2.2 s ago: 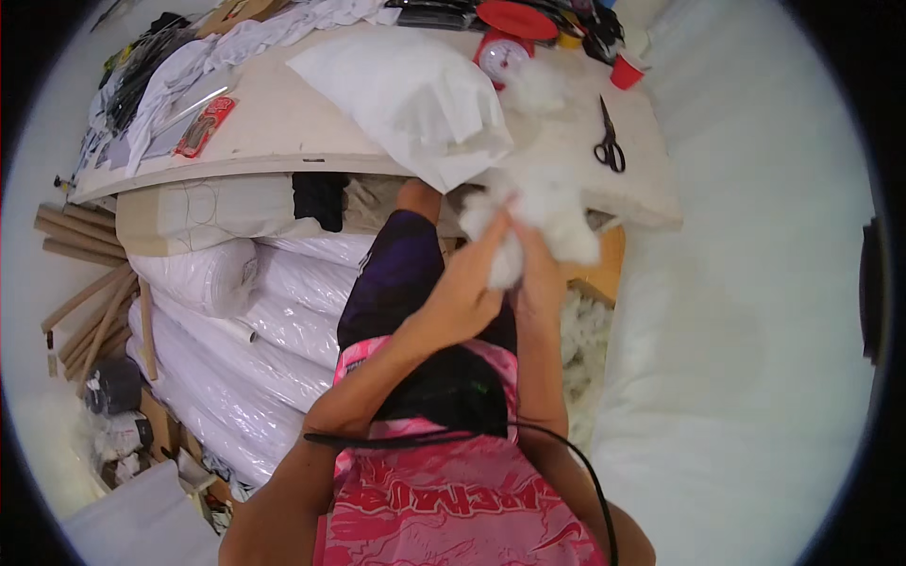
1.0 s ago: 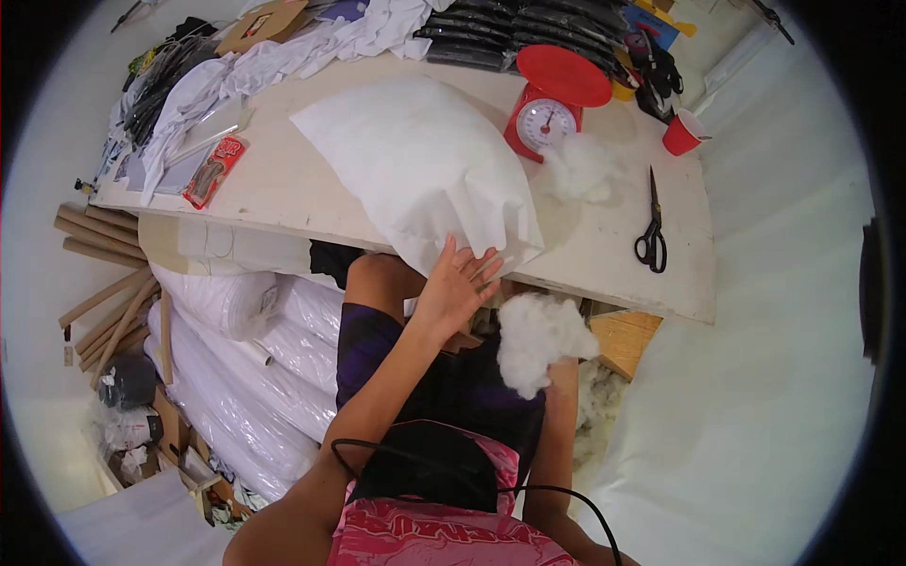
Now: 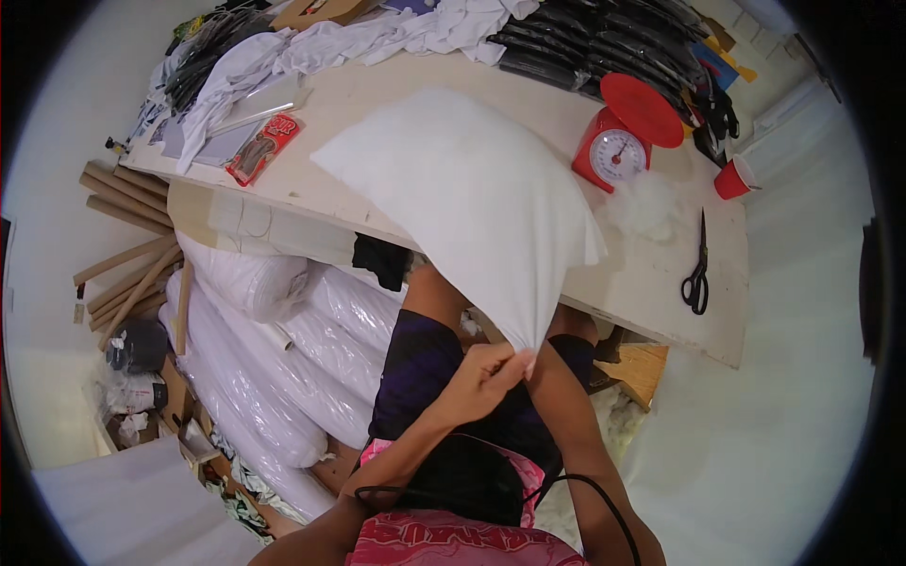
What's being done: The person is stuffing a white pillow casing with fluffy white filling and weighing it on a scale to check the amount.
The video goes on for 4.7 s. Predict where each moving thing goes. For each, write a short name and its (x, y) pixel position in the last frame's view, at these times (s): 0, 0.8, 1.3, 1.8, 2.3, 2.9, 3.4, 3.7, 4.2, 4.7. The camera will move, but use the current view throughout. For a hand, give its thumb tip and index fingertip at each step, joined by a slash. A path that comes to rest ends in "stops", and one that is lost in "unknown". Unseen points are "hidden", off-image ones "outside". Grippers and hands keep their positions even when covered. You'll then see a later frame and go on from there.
white pillow casing: (467, 198) (462, 190) (488, 290) (606, 111) (642, 92) (637, 91) (509, 158) (445, 166) (435, 181) (457, 187)
left hand: (522, 350)/(519, 374) (506, 362)/(506, 384) (402, 304)/(432, 289) (456, 91)/(494, 83) (560, 31)/(589, 39) (516, 17)/(552, 32) (382, 158)/(406, 148) (463, 279)/(421, 231) (415, 281)/(417, 229) (462, 334)/(481, 290)
right hand: (488, 262)/(474, 253) (489, 264)/(486, 262) (535, 346)/(533, 313) (779, 148)/(764, 143) (759, 134)/(749, 134) (749, 158)/(742, 160) (581, 204)/(591, 186) (489, 250)/(493, 241) (453, 295)/(452, 275) (408, 254)/(405, 238)

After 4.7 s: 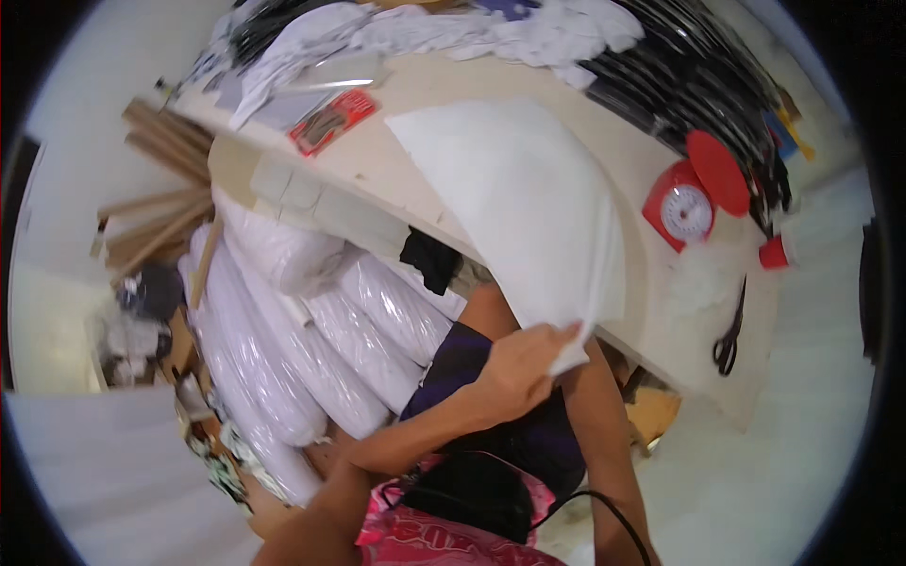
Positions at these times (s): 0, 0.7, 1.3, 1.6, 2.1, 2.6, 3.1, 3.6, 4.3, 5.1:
white pillow casing: (524, 212) (482, 178) stops
clump of white filling: (702, 277) (681, 261) (616, 396) (629, 408) outside outside outside (479, 561) (488, 558) (490, 557)
left hand: (548, 370)/(578, 332) (565, 303)/(563, 296) (616, 376)/(614, 355) (604, 421)/(604, 387) (523, 552)/(544, 523) outside outside/(501, 543) outside/(512, 546) (464, 553)/(487, 510) (476, 551)/(490, 512)
right hand: (478, 277)/(474, 260) (670, 279)/(685, 262) (625, 400)/(634, 391) (685, 385)/(693, 376) outside outside outside/(605, 560) outside/(496, 565) outside/(551, 554) outside/(516, 563)

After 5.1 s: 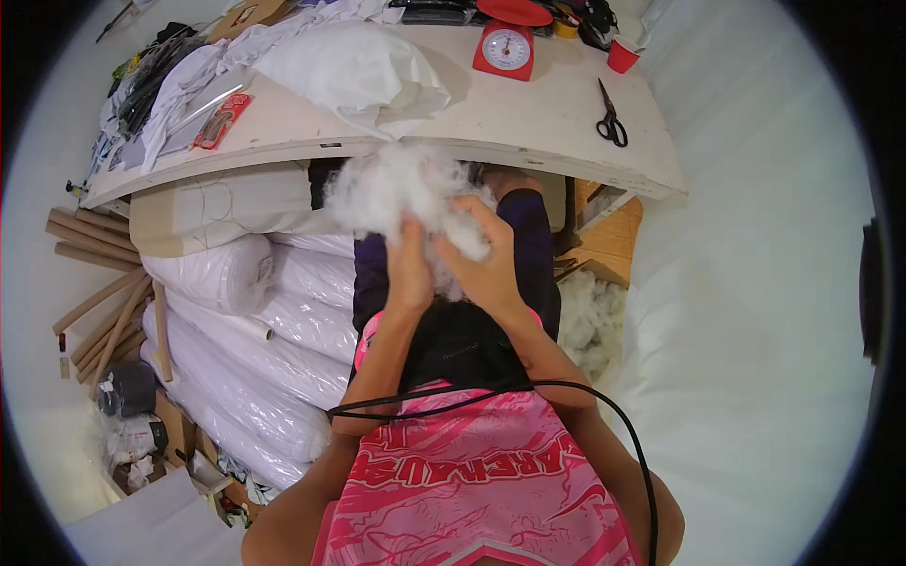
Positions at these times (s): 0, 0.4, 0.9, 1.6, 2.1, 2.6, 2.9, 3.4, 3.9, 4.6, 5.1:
white pillow casing: (354, 76) (354, 76) (354, 76) (354, 76) (354, 76) (350, 64) (360, 61) (356, 81) (389, 78) (370, 79) (358, 88)
clump of white filling: (408, 201) (444, 206) (456, 194) (499, 153) (464, 127) (429, 115) (386, 99) hidden hidden hidden hidden
left hand: (391, 199)/(394, 175) (367, 202)/(362, 186) (459, 231)/(451, 184) (498, 190)/(472, 108) (393, 74)/(364, 39) (339, 77)/(330, 67) (365, 87)/(370, 72) (374, 74)/(378, 73) (436, 81)/(441, 83) (436, 75)/(432, 84) (434, 100)/(433, 86)
right hand: (439, 237)/(444, 209) (555, 227)/(550, 198) (488, 232)/(510, 155) (472, 176)/(483, 143) (462, 126)/(471, 113) (429, 112)/(437, 100) (371, 98)/(368, 84) (388, 126)/(386, 117) (412, 90)/(416, 86) (473, 62)/(486, 49) (454, 56)/(449, 54)

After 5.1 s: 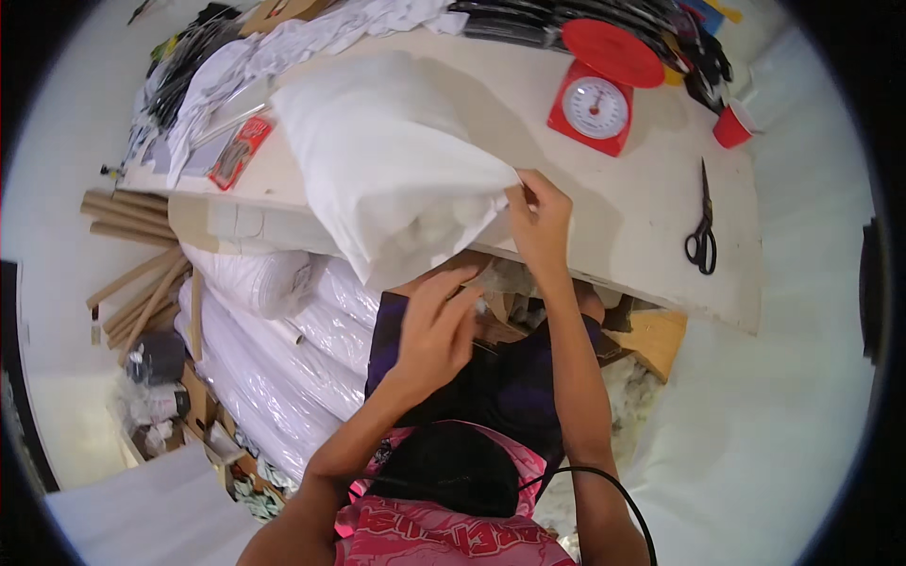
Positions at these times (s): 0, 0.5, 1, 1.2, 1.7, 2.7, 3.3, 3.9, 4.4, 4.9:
white pillow casing: (385, 158) (425, 167) (428, 157) stops
clump of white filling: hidden hidden hidden hidden hidden (654, 435) (664, 447) (600, 463) outside outside
left hand: (455, 293)/(455, 274) (445, 244)/(449, 226) (512, 318)/(516, 309) (593, 380)/(608, 381) (634, 416)/(648, 419) (646, 396)/(655, 398) (645, 468)/(685, 420) (570, 470)/(588, 437) outside outside
right hand: (510, 184)/(503, 175) (456, 306)/(449, 294) (582, 330)/(581, 328) (617, 399)/(616, 399) (631, 468)/(640, 470) (644, 436)/(647, 435) (682, 436)/(679, 417) (618, 502)/(629, 497) outside outside

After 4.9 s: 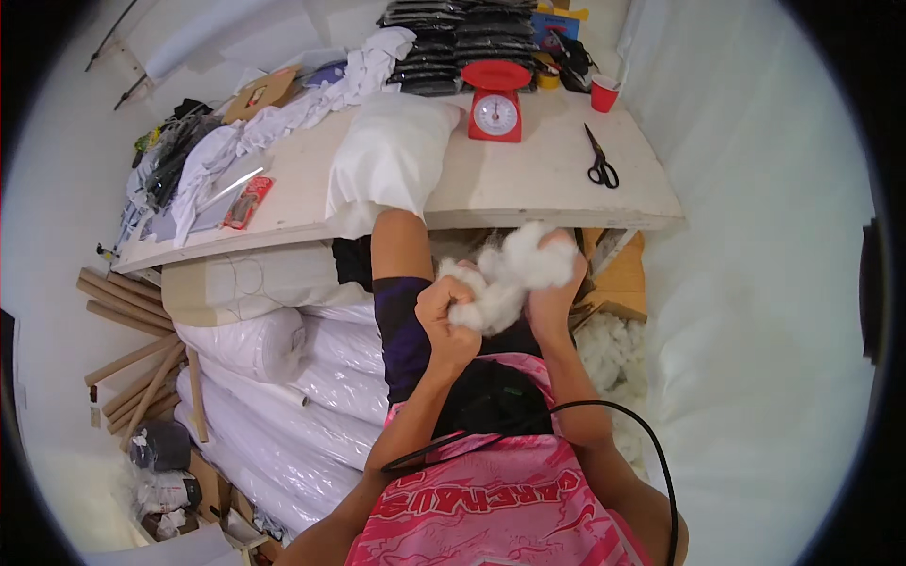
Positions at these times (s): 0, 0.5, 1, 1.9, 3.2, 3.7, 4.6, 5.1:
clump of white filling: (503, 276) (432, 286) (425, 304) (460, 312) (421, 290) (459, 324) (429, 295) (448, 312)
left hand: (470, 299)/(461, 305) (412, 298)/(393, 272) (401, 302)/(383, 276) (467, 324)/(457, 310) (408, 309)/(409, 283) (420, 298)/(434, 303) (388, 298)/(410, 276) (404, 298)/(414, 305)
right hand: (532, 254)/(537, 255) (478, 307)/(475, 278) (489, 337)/(483, 320) (473, 323)/(469, 311) (434, 326)/(436, 291) (505, 317)/(502, 302) (439, 321)/(437, 300) (471, 304)/(480, 278)

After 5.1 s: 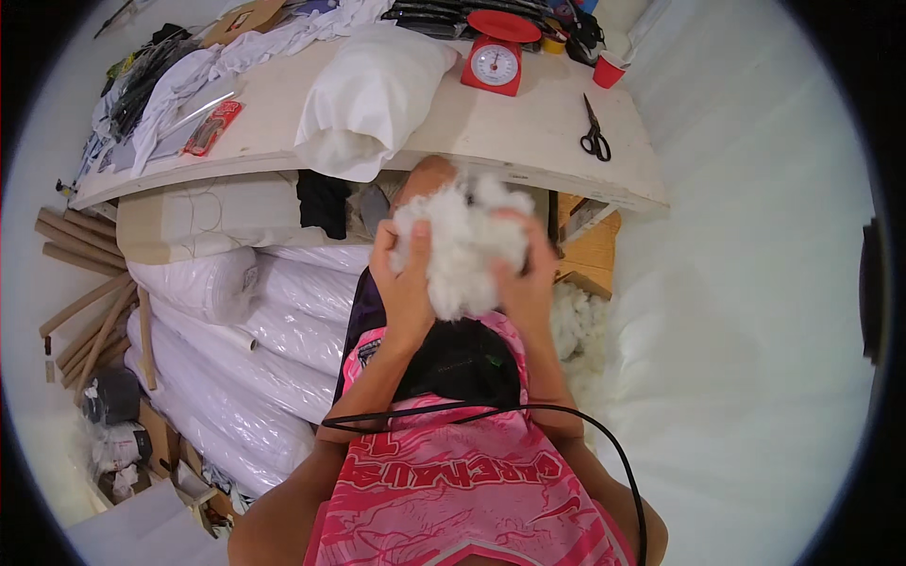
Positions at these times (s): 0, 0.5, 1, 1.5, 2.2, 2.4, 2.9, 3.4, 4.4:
clump of white filling: (462, 248) (495, 253) (470, 259) (463, 254) (449, 245) (446, 259) (456, 254) (420, 220) (473, 240)
left hand: (412, 223)/(420, 235) (465, 248)/(448, 276) (439, 261)/(424, 211) (465, 260)/(434, 212) (448, 252)/(437, 231) (440, 257)/(437, 249) (383, 232)/(409, 222) (380, 242)/(407, 212) (435, 243)/(434, 210)
right hand: (490, 243)/(504, 214) (516, 216)/(522, 206) (511, 242)/(505, 212) (489, 264)/(503, 219) (467, 265)/(484, 211) (470, 275)/(471, 244) (518, 231)/(506, 225) (430, 273)/(466, 209) (500, 226)/(496, 196)

